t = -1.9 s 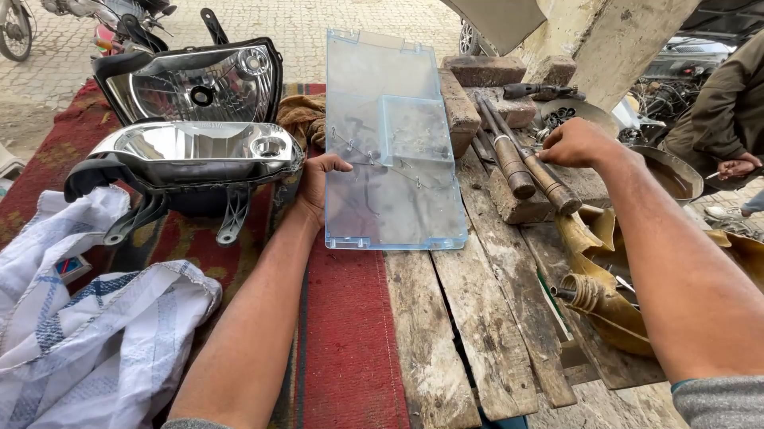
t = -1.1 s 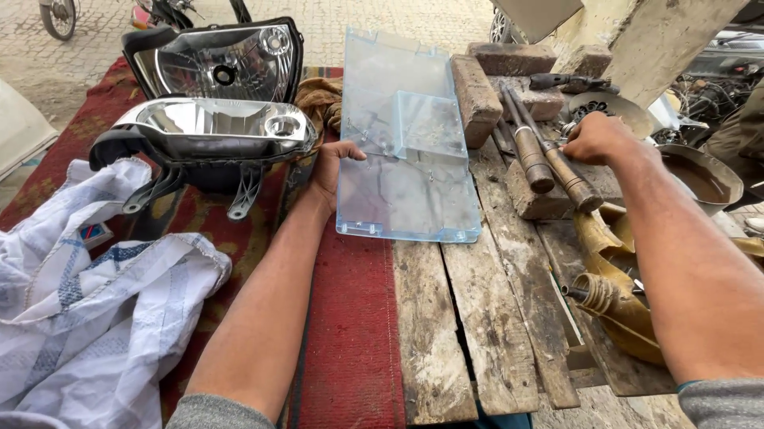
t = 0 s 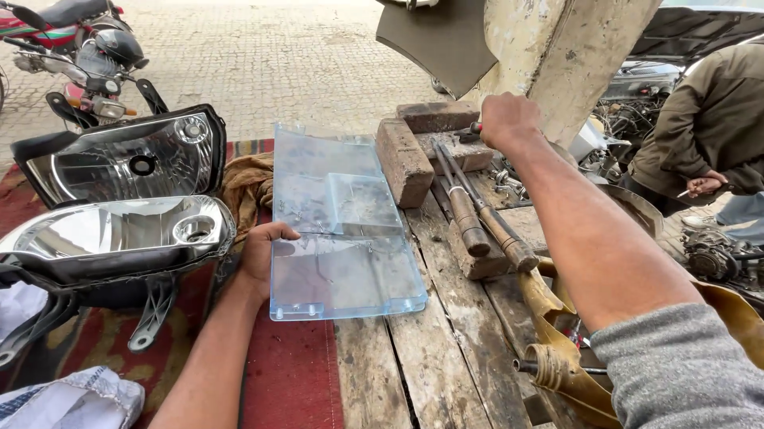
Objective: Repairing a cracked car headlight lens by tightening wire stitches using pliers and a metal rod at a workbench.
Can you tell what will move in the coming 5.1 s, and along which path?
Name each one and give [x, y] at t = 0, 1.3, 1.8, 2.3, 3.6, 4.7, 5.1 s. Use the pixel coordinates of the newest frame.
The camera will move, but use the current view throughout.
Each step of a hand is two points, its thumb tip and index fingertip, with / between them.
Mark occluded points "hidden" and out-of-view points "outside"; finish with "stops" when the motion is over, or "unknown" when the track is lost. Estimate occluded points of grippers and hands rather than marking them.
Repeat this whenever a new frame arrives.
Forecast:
red-handled long-nose pliers: [473, 130] [466, 136] [465, 136] [465, 137] [458, 138] [473, 140] [473, 138]
right hand: [492, 130]/[491, 126] [476, 136]/[487, 141] [472, 141]/[485, 139] [471, 142]/[485, 138] [473, 122]/[476, 121] [482, 149]/[483, 148] [483, 144]/[488, 147]

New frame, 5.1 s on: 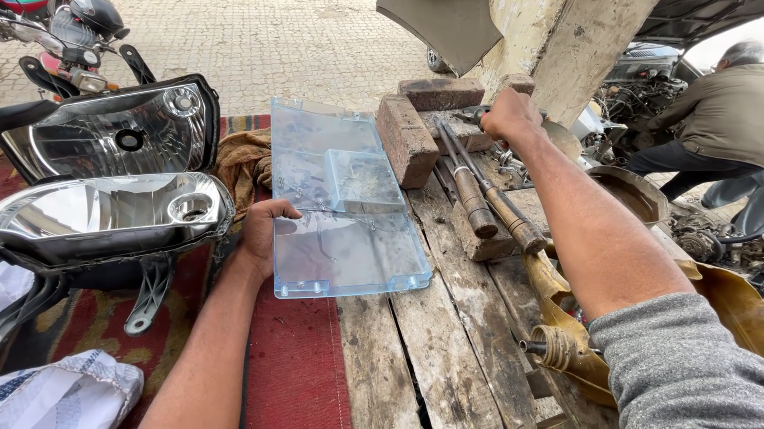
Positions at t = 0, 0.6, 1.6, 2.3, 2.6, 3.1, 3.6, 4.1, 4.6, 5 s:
red-handled long-nose pliers: [479, 116] [476, 122] [416, 181] [390, 197] [387, 202] [390, 201] [388, 200] [387, 198] [398, 197] [397, 216]
left hand: [305, 216]/[303, 210] [306, 217]/[304, 211] [297, 212]/[285, 213] [308, 211]/[307, 201] stops
right hand: [489, 122]/[494, 126] [480, 136]/[491, 129] [453, 192]/[423, 183] [409, 209]/[407, 208] [408, 208]/[404, 204] [407, 207]/[404, 204] [403, 207]/[404, 207] [397, 204]/[410, 207] [408, 205]/[412, 197] [409, 233]/[410, 235]

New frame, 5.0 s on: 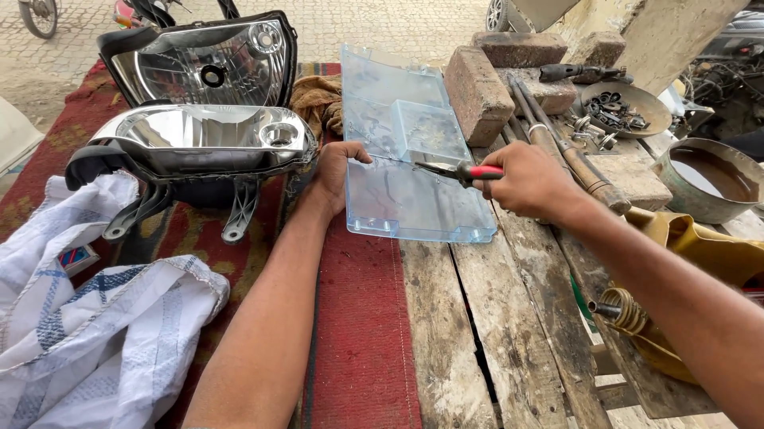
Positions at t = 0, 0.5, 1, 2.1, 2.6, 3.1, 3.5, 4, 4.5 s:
red-handled long-nose pliers: [466, 173] [465, 185] [461, 191] stops
right hand: [477, 190]/[477, 193] [473, 197]/[478, 201] [463, 210]/[478, 211] [462, 209]/[481, 209] [467, 200]/[482, 203] [467, 206]/[484, 207] [466, 207]/[482, 206] [464, 207]/[480, 206] [467, 209]/[476, 211]

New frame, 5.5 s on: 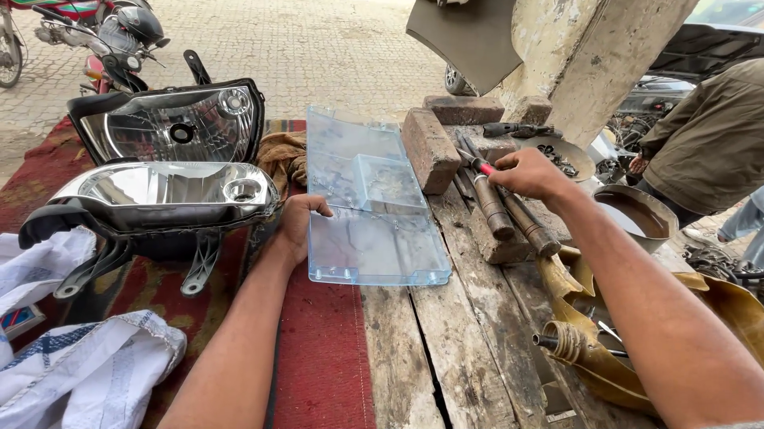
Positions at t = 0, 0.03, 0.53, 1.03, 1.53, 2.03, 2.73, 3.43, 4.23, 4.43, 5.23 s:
left hand: [332, 219]/[330, 208] [332, 219]/[329, 208] [323, 213]/[312, 210] [324, 215]/[313, 211] [334, 215]/[331, 206] stops
right hand: [487, 184]/[491, 170] [487, 182]/[492, 169] [545, 179]/[578, 203] [570, 174]/[609, 187] [409, 177]/[386, 162] [396, 215]/[375, 210] [401, 222]/[378, 218] [392, 234]/[369, 225] [394, 233]/[372, 221] [392, 233]/[366, 220] [421, 219]/[400, 198]

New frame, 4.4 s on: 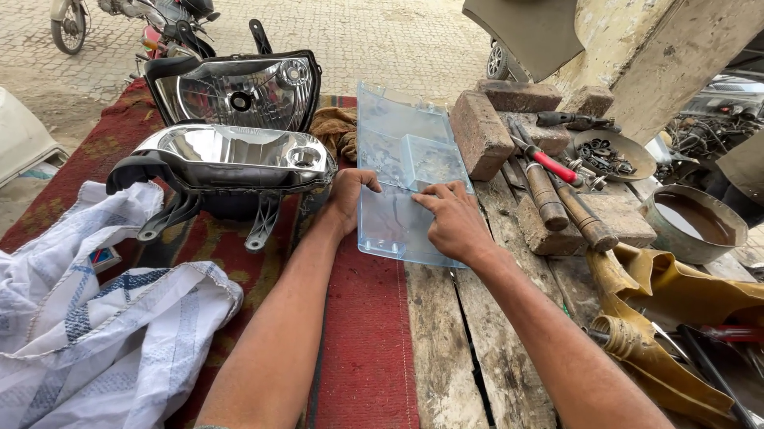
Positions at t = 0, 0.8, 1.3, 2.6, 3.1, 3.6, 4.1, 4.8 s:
translucent blue plastic panel: [412, 178] [414, 178] [413, 178] [414, 177] [414, 179] [417, 176] [421, 147] [414, 141]
left hand: [380, 192]/[379, 181] [382, 192]/[380, 181] [385, 192]/[385, 180] [389, 154]/[393, 155] [391, 164]/[392, 169] [385, 161]/[392, 166] [368, 151]/[371, 165] [351, 136]/[381, 144]
right hand: [440, 216]/[414, 201] [471, 204]/[451, 181] [394, 220]/[420, 192] [403, 219]/[431, 196] [425, 194]/[449, 176] [482, 168]/[479, 172] [493, 128]/[489, 119] [464, 172]/[471, 142]

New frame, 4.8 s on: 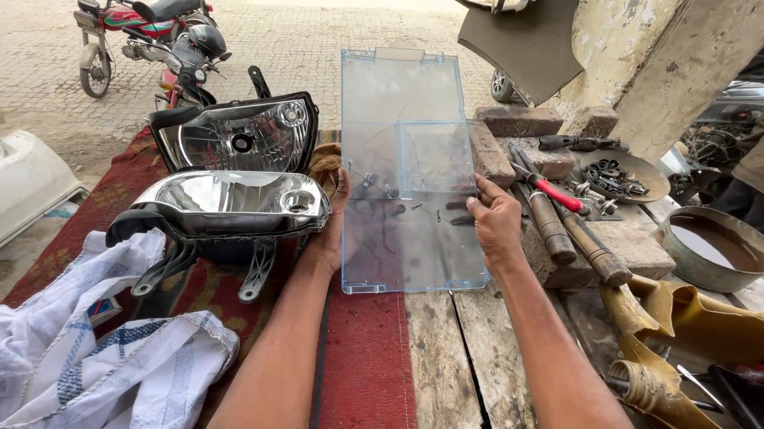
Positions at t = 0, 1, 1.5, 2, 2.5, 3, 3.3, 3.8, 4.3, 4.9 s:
translucent blue plastic panel: [408, 175] [413, 173] [409, 170] [406, 170] [401, 188] [399, 193] [401, 192] [398, 196] stops
red-handled long-nose pliers: [543, 185] [543, 185] [543, 185] [543, 185] [543, 185] [533, 180] [536, 174] [481, 177] [427, 236] [451, 227]
left hand: [343, 175]/[376, 178] [326, 167]/[386, 191] [348, 172]/[391, 182] [349, 177]/[387, 177] [359, 197]/[371, 188] [377, 202]/[387, 199] [373, 207]/[382, 200] [371, 214]/[376, 208] stops
right hand: [461, 204]/[467, 173] [477, 181]/[481, 156] [481, 175]/[473, 163] [511, 171]/[476, 170] [478, 181]/[475, 180] [547, 186]/[551, 186] [533, 185]/[550, 187] [469, 185]/[475, 183] [445, 233]/[457, 233] [454, 231]/[459, 227]

